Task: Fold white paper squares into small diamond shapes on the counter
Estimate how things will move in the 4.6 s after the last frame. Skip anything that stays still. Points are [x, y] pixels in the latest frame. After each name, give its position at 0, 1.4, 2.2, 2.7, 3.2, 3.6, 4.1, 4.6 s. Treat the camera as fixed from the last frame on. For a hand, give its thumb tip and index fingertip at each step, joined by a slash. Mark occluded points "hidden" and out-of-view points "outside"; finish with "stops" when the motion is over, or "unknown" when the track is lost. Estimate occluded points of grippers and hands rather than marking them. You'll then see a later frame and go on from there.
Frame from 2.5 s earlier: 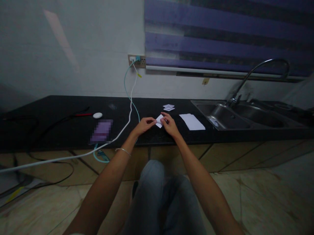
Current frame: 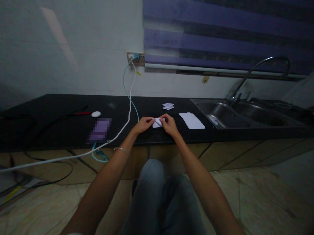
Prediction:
left hand: [156, 120]/[157, 123] [155, 120]/[156, 121] [155, 119]/[156, 120] [157, 122]/[156, 124] [156, 120]/[153, 126] [158, 124]/[155, 128] [158, 128]/[155, 131] [156, 122]/[156, 124]
right hand: [161, 119]/[160, 119] [160, 122]/[159, 122] [158, 121]/[157, 124] [158, 122]/[158, 124] [157, 123]/[156, 125] [158, 121]/[158, 123] [158, 120]/[158, 122] [159, 119]/[159, 120]

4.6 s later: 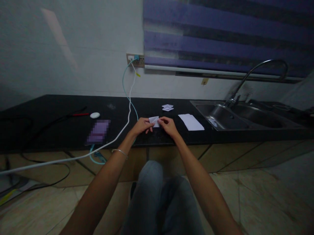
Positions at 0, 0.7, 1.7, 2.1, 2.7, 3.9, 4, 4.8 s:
left hand: [156, 124]/[155, 126] [154, 121]/[156, 119] [154, 119]/[154, 116] [155, 121]/[156, 121] [156, 122]/[155, 124] [157, 123]/[156, 121] [156, 121]/[156, 121] [153, 117]/[150, 128]

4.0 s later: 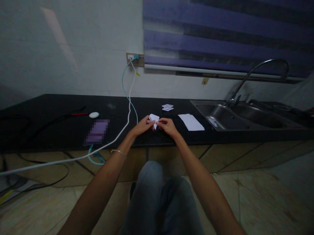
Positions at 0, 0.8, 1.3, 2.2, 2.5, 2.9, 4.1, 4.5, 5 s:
left hand: [156, 122]/[156, 121] [153, 117]/[150, 128] [158, 125]/[155, 131] [156, 122]/[155, 128] [156, 123]/[155, 125] [156, 123]/[153, 115] [156, 125]/[154, 123] [156, 125]/[155, 124] [153, 121]/[152, 114]
right hand: [156, 123]/[157, 125] [157, 124]/[157, 125] [157, 123]/[157, 124] [156, 124]/[159, 124] [155, 127]/[157, 124] [156, 124]/[156, 122] [160, 121]/[157, 116] [159, 123]/[160, 120] [159, 122]/[160, 120]

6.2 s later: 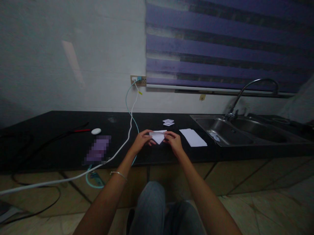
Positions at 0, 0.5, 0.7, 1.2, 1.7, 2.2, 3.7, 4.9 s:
left hand: [154, 137]/[154, 133] [153, 134]/[154, 132] [154, 135]/[155, 134] [148, 130]/[152, 133] [158, 140]/[158, 146] [159, 142]/[158, 145] [155, 137]/[152, 144] [155, 135]/[156, 134]

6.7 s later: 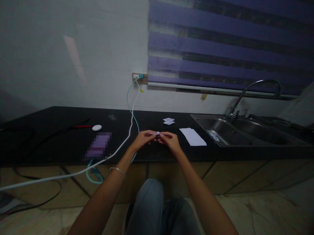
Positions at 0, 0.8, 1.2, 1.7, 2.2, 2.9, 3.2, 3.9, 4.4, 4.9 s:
left hand: [156, 136]/[157, 134] [155, 134]/[157, 133] [155, 133]/[156, 133] [154, 133]/[155, 133] [157, 136]/[157, 136] [157, 138]/[158, 140] [156, 138]/[158, 140] [155, 134]/[155, 145] [152, 129]/[152, 132] [153, 131]/[149, 133]
right hand: [161, 135]/[160, 134] [162, 134]/[160, 135] [164, 133]/[163, 133] [162, 134]/[163, 135] [161, 135]/[160, 136] [160, 137]/[160, 139] [161, 136]/[161, 139] [163, 134]/[164, 137] [159, 138]/[156, 134] [157, 142]/[153, 140]

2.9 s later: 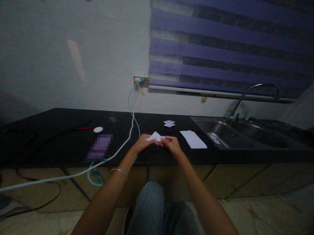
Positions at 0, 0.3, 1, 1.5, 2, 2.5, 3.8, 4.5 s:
left hand: [157, 140]/[159, 143] [157, 141]/[159, 142] [156, 136]/[156, 148] [153, 131]/[153, 134] [154, 134]/[150, 135] [153, 137]/[150, 134] [156, 137]/[156, 143] [158, 141]/[155, 146]
right hand: [161, 139]/[161, 141] [162, 138]/[161, 141] [164, 136]/[165, 139] [160, 140]/[157, 136] [158, 144]/[154, 142] [158, 144]/[155, 142] [160, 143]/[158, 143] [161, 139]/[162, 139]

